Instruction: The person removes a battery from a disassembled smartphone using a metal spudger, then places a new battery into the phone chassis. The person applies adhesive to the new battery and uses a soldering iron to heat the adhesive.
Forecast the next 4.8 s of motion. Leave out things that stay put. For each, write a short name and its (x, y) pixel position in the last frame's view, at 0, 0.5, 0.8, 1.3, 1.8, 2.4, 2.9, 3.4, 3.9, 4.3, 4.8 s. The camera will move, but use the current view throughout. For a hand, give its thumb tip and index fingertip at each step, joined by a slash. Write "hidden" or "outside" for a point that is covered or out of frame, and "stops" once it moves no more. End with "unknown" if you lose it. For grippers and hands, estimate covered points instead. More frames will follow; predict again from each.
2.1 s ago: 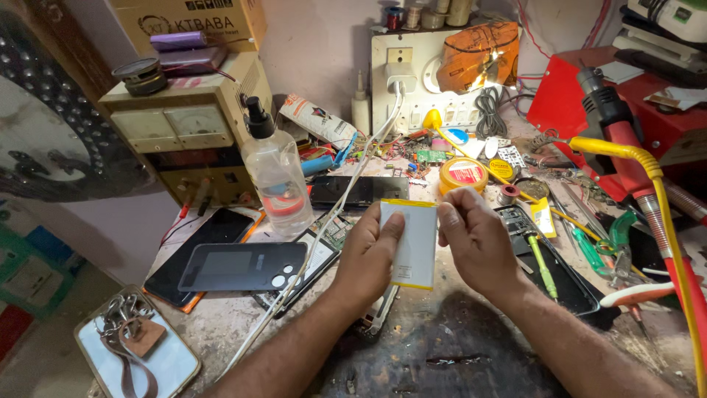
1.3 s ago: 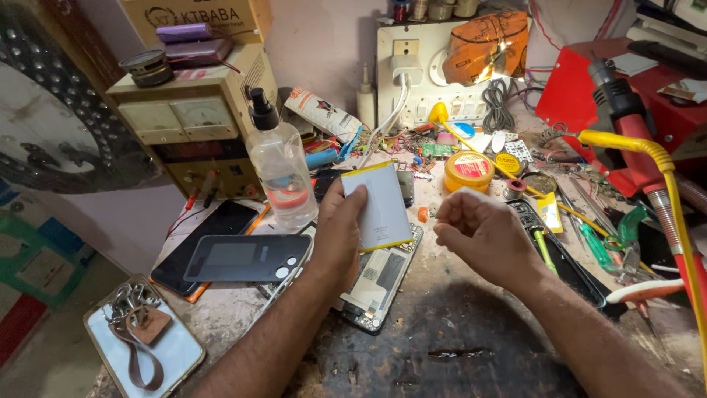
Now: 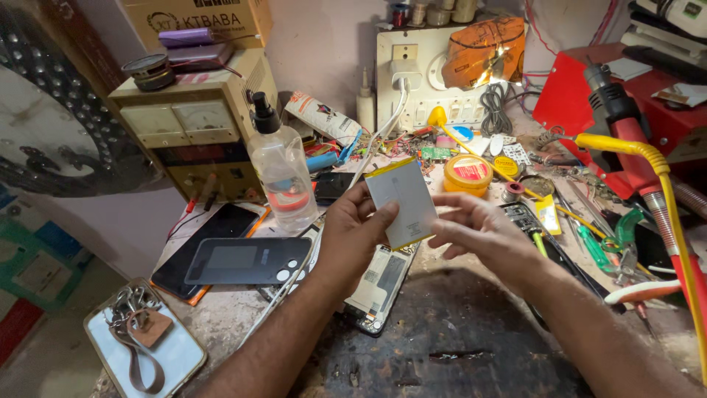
silver phone battery with yellow edges: (402, 203) (416, 202) (417, 200) (409, 199) (404, 203) (392, 205) (387, 204) (401, 207) (408, 201) (389, 222) (399, 207)
left hand: (394, 204)/(394, 185) (412, 236)/(402, 185) (413, 238)/(403, 187) (397, 223)/(398, 189) (402, 210)/(404, 195) (379, 198)/(388, 194) (377, 197)/(387, 195) (390, 204)/(397, 198) (394, 203)/(397, 209) (373, 195)/(376, 210) (410, 211)/(383, 175)
right hand: (441, 227)/(431, 210) (443, 223)/(430, 216) (440, 219)/(431, 217) (436, 224)/(423, 215) (439, 207)/(432, 209) (614, 66)/(516, 69) (406, 159)/(480, 117) (531, 87)/(608, 70) (412, 228)/(401, 221) (392, 249)/(387, 247) (400, 240)/(407, 216)

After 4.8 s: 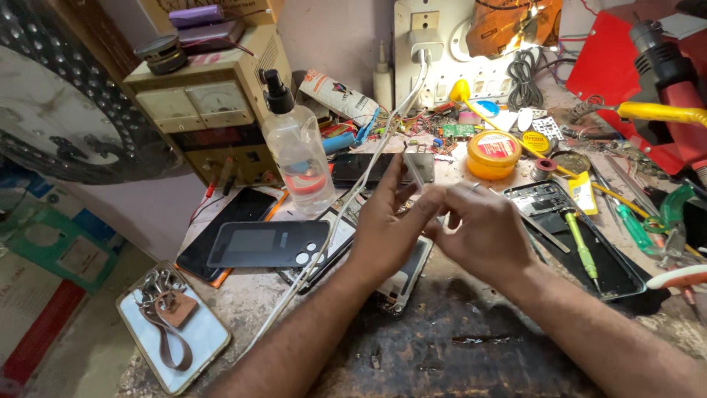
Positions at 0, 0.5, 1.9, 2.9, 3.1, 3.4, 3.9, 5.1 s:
silver phone battery with yellow edges: (419, 188) (420, 212) (429, 222) (431, 220) (429, 221) (429, 221) (431, 218) (440, 213)
left hand: (431, 192)/(402, 155) (419, 195)/(428, 183) (440, 207)/(441, 210) (440, 213)/(444, 193) (439, 212)/(441, 196) (442, 210)/(445, 192) (443, 208)/(446, 191) (442, 225)/(434, 174)
right hand: (420, 222)/(427, 198) (443, 192)/(458, 166) (440, 187)/(453, 183) (437, 183)/(465, 190) (437, 183)/(466, 192) (437, 184)/(462, 199) (446, 190)/(474, 186) (450, 189)/(479, 188)

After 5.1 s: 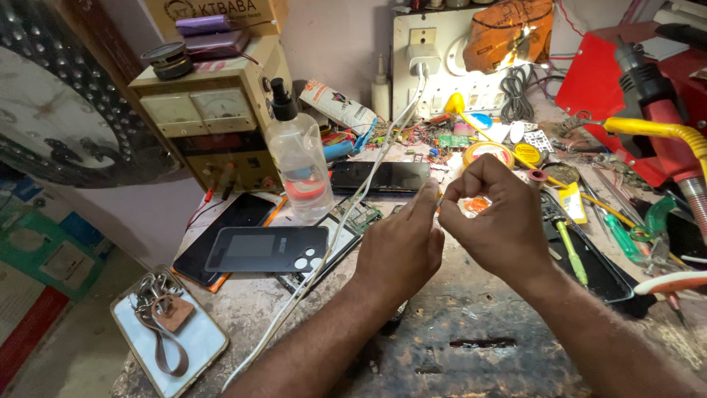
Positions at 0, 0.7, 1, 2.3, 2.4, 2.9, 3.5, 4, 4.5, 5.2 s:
silver phone battery with yellow edges: (436, 221) (419, 219) (421, 221) (425, 215) (424, 212) (423, 218) (428, 215) (427, 211) (431, 207) (426, 209)
left hand: (437, 233)/(430, 183) (426, 217)/(430, 181) (426, 221)/(425, 177) (425, 214)/(435, 200) (428, 209)/(434, 194) (432, 217)/(427, 178) (433, 212)/(435, 188) (434, 213)/(433, 181) stops
right hand: (446, 198)/(474, 196) (435, 199)/(432, 187) (435, 199)/(433, 190) (454, 183)/(461, 183) (444, 188)/(448, 177) (437, 195)/(439, 186) (458, 185)/(462, 181) (442, 186)/(444, 178) (456, 179)/(461, 180) (445, 185)/(451, 183)

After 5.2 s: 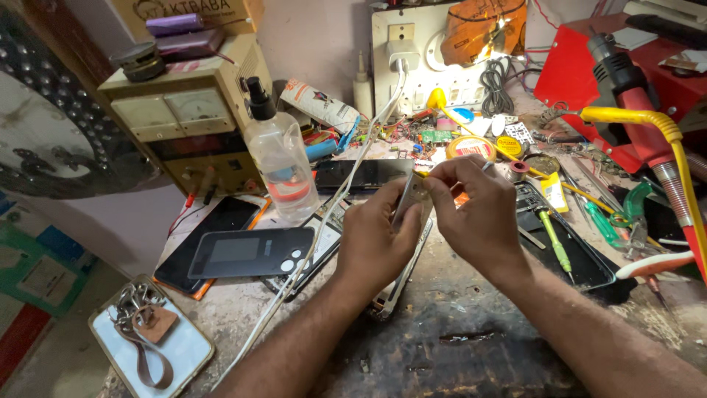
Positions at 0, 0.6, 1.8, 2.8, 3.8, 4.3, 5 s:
silver phone battery with yellow edges: (412, 205) (404, 212) (398, 212) (400, 224) stops
left hand: (418, 208)/(414, 181) (405, 199)/(405, 176) (400, 202)/(403, 181) (411, 209)/(410, 195) (407, 214)/(404, 202) stops
right hand: (430, 180)/(436, 178) (437, 173)/(436, 166) (436, 171)/(433, 172) (434, 179)/(426, 188) (425, 202)/(422, 194) (481, 179)/(480, 155) (461, 161)/(465, 138)

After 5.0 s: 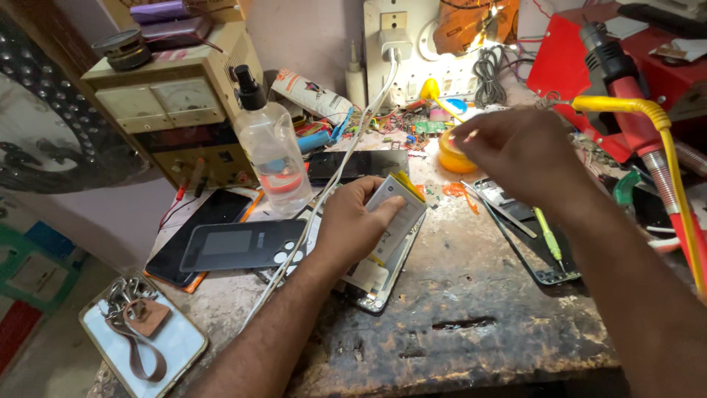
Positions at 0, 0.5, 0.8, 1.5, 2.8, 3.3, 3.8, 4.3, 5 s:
left hand: (400, 201)/(397, 192) (399, 203)/(398, 193) (402, 207)/(402, 193) (404, 208)/(406, 193) (406, 203)/(398, 197) (393, 189)/(389, 186) (392, 185)/(389, 189) (397, 182)/(396, 195) (403, 191)/(400, 204)
right hand: (454, 152)/(458, 129) (415, 195)/(415, 187) (418, 198)/(416, 187) (416, 201)/(428, 195) (417, 207)/(416, 198) (421, 204)/(417, 195) (422, 194)/(422, 196) (426, 187)/(425, 200) (423, 195)/(416, 206)

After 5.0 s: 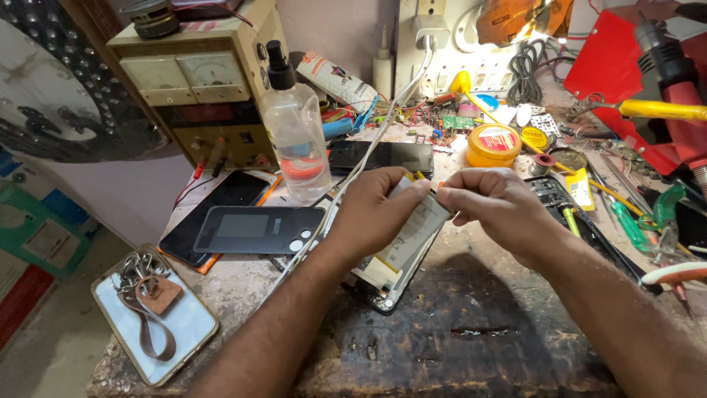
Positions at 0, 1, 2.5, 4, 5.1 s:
silver phone battery with yellow edges: (411, 223) (410, 244) (473, 287) (485, 264) (485, 264)
left hand: (425, 187)/(419, 200) (442, 233)/(416, 189) (462, 344)/(458, 242) (484, 267)/(497, 231) (457, 201)/(416, 151)
right hand: (444, 193)/(436, 204) (444, 207)/(434, 170) (477, 241)/(484, 231) outside (514, 1)/outside

